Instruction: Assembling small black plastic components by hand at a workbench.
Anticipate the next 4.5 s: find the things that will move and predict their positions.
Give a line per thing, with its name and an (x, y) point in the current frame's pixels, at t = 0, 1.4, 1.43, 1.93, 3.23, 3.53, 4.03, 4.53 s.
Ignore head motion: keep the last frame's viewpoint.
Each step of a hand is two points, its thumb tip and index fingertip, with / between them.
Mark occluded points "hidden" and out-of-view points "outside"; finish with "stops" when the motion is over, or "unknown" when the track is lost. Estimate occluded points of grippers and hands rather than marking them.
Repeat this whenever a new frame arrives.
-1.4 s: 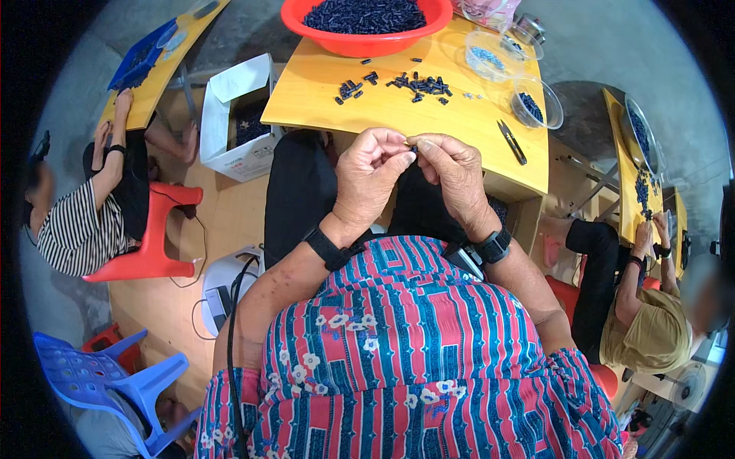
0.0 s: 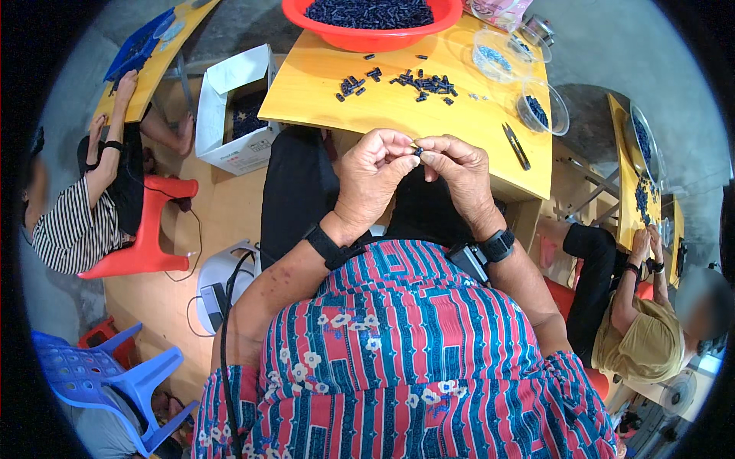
small black plastic tube: (417, 150) (452, 147) (452, 146) (456, 147) (419, 156) (418, 159) (418, 161) (416, 166)
small black plastic insert: (448, 101) (493, 93) (495, 93) (494, 89) (427, 155) (424, 157) (423, 159) hidden
left hand: (412, 159)/(407, 143) (450, 155)/(450, 146) (450, 156)/(451, 147) (454, 157)/(456, 147) (416, 164)/(418, 157) (417, 166)/(417, 160) (417, 170)/(418, 163) (415, 176)/(414, 169)
right hand: (424, 155)/(418, 144) (506, 103)/(504, 105) (507, 101)/(505, 105) (498, 95)/(498, 89) (431, 150)/(420, 142) (430, 151)/(417, 145) (426, 151)/(416, 147) (421, 159)/(415, 151)

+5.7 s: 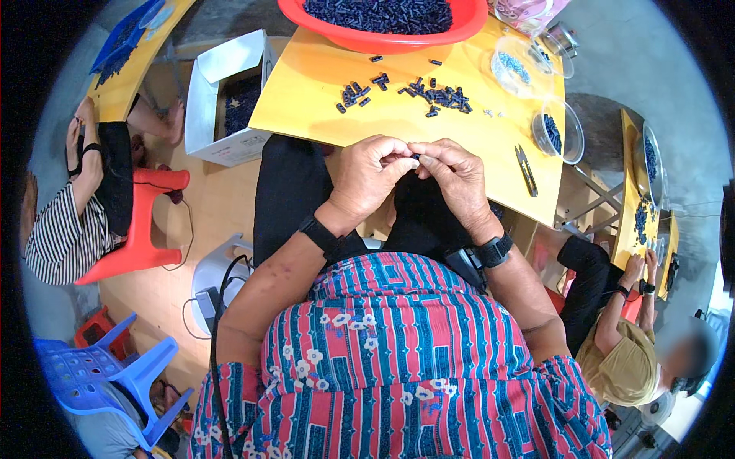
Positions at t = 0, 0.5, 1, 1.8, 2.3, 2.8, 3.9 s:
small black plastic tube: (415, 156) (401, 101) hidden hidden hidden (422, 105) (550, 83)
left hand: (411, 162)/(409, 156) (399, 105)/(396, 99) (411, 107)/(408, 97) (413, 109)/(407, 88) (413, 107)/(411, 87) (420, 112)/(422, 116) (435, 99)/(437, 101)
right hand: (422, 160)/(411, 146) (411, 69)/(404, 55) (366, 105)/(363, 53) (361, 109)/(354, 56) (373, 96)/(366, 56) (417, 122)/(416, 97) (540, 87)/(549, 75)

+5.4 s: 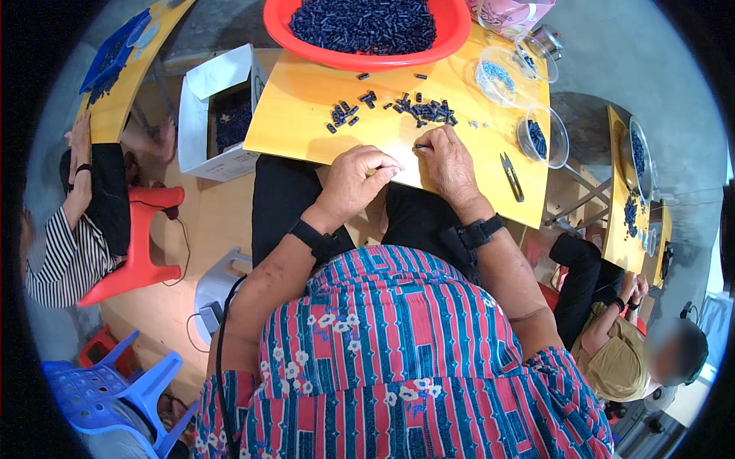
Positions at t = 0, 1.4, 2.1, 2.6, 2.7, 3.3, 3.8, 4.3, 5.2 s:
small black plastic tube: (420, 146) (412, 155) (411, 155) (411, 157) (410, 157) (408, 154) (404, 156) (406, 164) (398, 161)
left hand: (392, 169)/(395, 169) (403, 161)/(403, 154) (405, 162)/(404, 156) (402, 159)/(402, 154) (401, 159)/(401, 153) (401, 161)/(398, 154) (400, 162)/(397, 155) (402, 171)/(399, 165) (394, 166)/(391, 161)
right hand: (421, 149)/(425, 143) (416, 160)/(416, 148) (419, 163)/(416, 156) (416, 162)/(410, 151) (415, 160)/(409, 151) (415, 158)/(411, 152) (418, 151)/(418, 147) (432, 128)/(433, 120) (432, 147)/(424, 141)

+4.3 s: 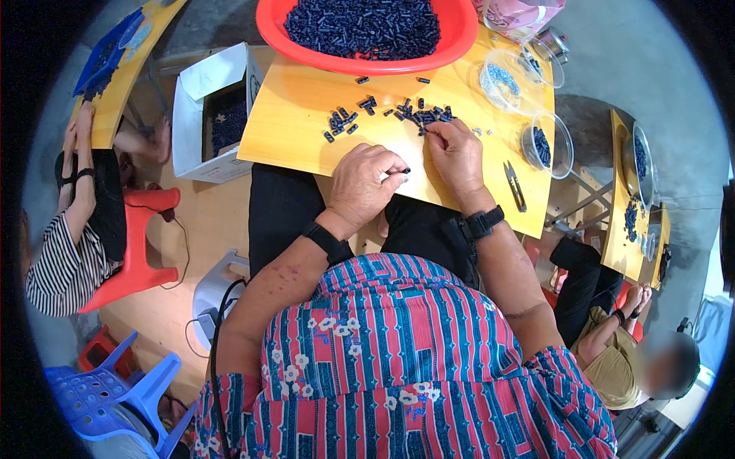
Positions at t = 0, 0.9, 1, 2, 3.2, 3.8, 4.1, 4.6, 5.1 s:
small black plastic tube: (405, 171) (397, 167) (398, 167) (398, 167) (413, 157) stops
left hand: (402, 177)/(398, 172) (393, 173)/(390, 167) (393, 173)/(390, 167) (391, 174)/(388, 170) (410, 165)/(405, 160) stops
right hand: (432, 134)/(433, 127) (431, 154)/(424, 147) (432, 154)/(425, 148) (418, 161)/(413, 158) (488, 132)/(491, 127) (486, 136)/(490, 132) (483, 132)/(490, 127) (492, 130)/(493, 128) (491, 160)/(491, 156)

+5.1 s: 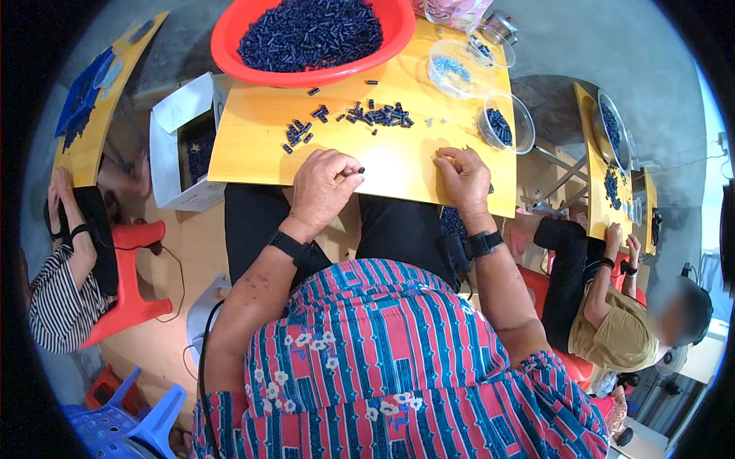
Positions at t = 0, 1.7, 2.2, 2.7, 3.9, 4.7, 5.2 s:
right hand: (443, 159)/(443, 155) (436, 157)/(436, 155) (436, 156)/(433, 156) (434, 158)/(434, 154) (419, 159)/(416, 157) (411, 158)/(419, 160) (432, 151)/(435, 150)

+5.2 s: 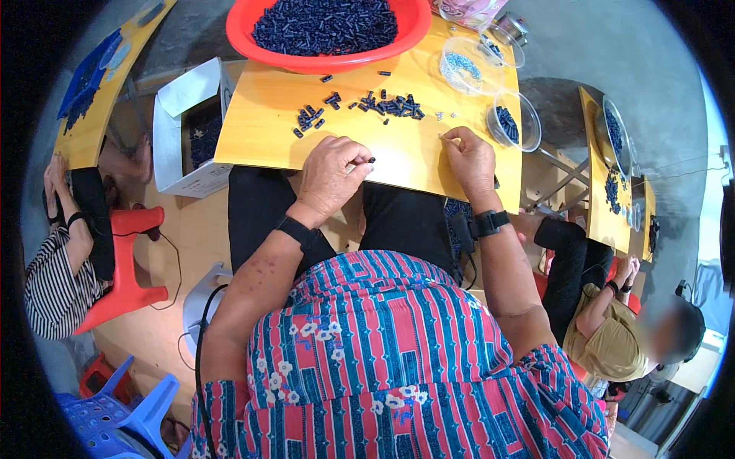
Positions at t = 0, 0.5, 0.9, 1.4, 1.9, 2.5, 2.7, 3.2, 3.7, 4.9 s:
small black plastic tube: (371, 160) (372, 159) (373, 161) (366, 169) (356, 172) (352, 175) (351, 175) (348, 176) (343, 180) hidden
tiny metal spring: (441, 137) (434, 134) (430, 136) (399, 150) (365, 166) (359, 168) (357, 170) hidden hidden hidden
left hand: (367, 167)/(364, 162) (369, 167)/(365, 160) (371, 168)/(367, 162) (363, 176)/(359, 170) (353, 180)/(347, 175) (349, 183)/(341, 179) (348, 184)/(339, 180) (343, 184)/(338, 180) (339, 187)/(333, 182) (345, 188)/(339, 183)
right hand: (448, 141)/(451, 140) (445, 139)/(448, 143) (433, 141)/(435, 138) (425, 148)/(427, 147) (371, 169)/(373, 165) (365, 169)/(365, 165) (362, 171)/(362, 167) (362, 177)/(361, 170) (352, 182)/(352, 173) (350, 183)/(349, 174)

